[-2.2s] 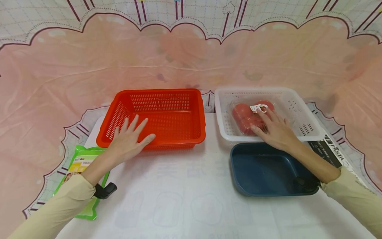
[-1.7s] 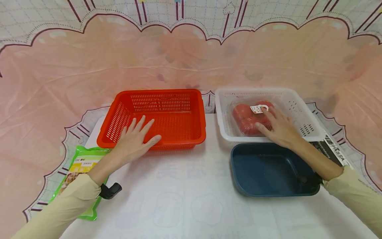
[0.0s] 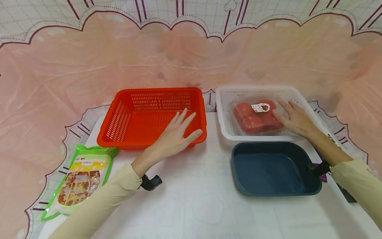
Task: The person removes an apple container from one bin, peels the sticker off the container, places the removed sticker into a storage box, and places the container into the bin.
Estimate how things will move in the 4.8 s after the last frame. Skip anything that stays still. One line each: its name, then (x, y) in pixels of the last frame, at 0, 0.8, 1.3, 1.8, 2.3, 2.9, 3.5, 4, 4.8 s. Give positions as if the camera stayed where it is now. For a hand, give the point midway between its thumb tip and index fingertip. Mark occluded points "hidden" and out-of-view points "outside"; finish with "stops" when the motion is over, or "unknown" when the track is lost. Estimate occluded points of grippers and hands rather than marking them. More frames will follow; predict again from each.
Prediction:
left hand: (194, 122) (220, 117) (229, 116) (228, 117) (225, 117) (224, 118) stops
right hand: (272, 106) (277, 101) (278, 100) (278, 100) (274, 105) stops

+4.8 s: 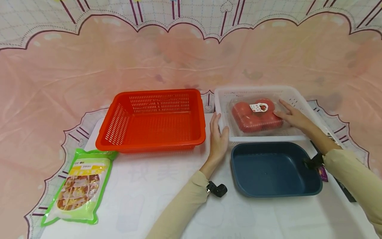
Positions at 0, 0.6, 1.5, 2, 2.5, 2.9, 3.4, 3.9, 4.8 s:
clear plastic container of red fruit: (257, 116) (257, 114) (259, 112) (257, 112) (259, 112) (259, 112) (260, 112) (263, 112) (266, 113)
right hand: (273, 104) (274, 102) (277, 93) (279, 91) (283, 94) (284, 96) (285, 98) (290, 99) (295, 101)

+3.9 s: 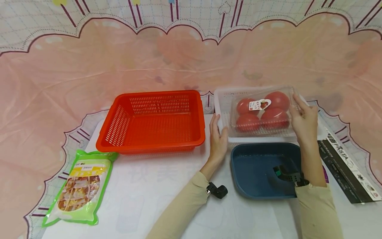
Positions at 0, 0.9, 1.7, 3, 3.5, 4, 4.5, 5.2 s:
clear plastic container of red fruit: (263, 112) (265, 113) (265, 110) (249, 107) (242, 108) (237, 111) (230, 116) (207, 130)
white fruit label sticker: (260, 105) (263, 106) (267, 102) (250, 97) (244, 99) (239, 100) (230, 105) (206, 119)
left hand: (218, 120) (219, 120) (219, 118) (221, 94) (216, 95) (209, 98) (199, 102) (173, 120)
right hand: (289, 99) (294, 101) (297, 102) (279, 99) (270, 104) (266, 107) (256, 113) (235, 127)

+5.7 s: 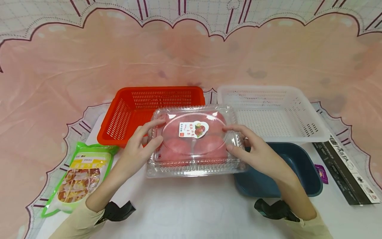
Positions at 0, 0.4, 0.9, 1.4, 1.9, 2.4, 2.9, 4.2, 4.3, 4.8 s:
clear plastic container of red fruit: (194, 141) (185, 151) (183, 173) (182, 179) stops
white fruit label sticker: (193, 129) (184, 140) (184, 161) (183, 169) (182, 167) (180, 168) (179, 168) (176, 168) stops
left hand: (160, 129) (151, 141) (154, 162) (155, 171) (155, 169) (154, 170) (154, 169) (149, 159) stops
right hand: (222, 138) (212, 148) (211, 169) (205, 172) (203, 170) (201, 172) (200, 172) (166, 167) (165, 168) (165, 171)

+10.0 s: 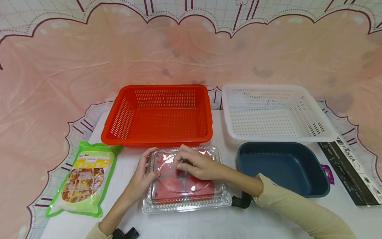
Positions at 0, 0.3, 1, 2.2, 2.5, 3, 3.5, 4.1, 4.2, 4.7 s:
right hand: (173, 168) (172, 168) (172, 171) (239, 164) (241, 165) stops

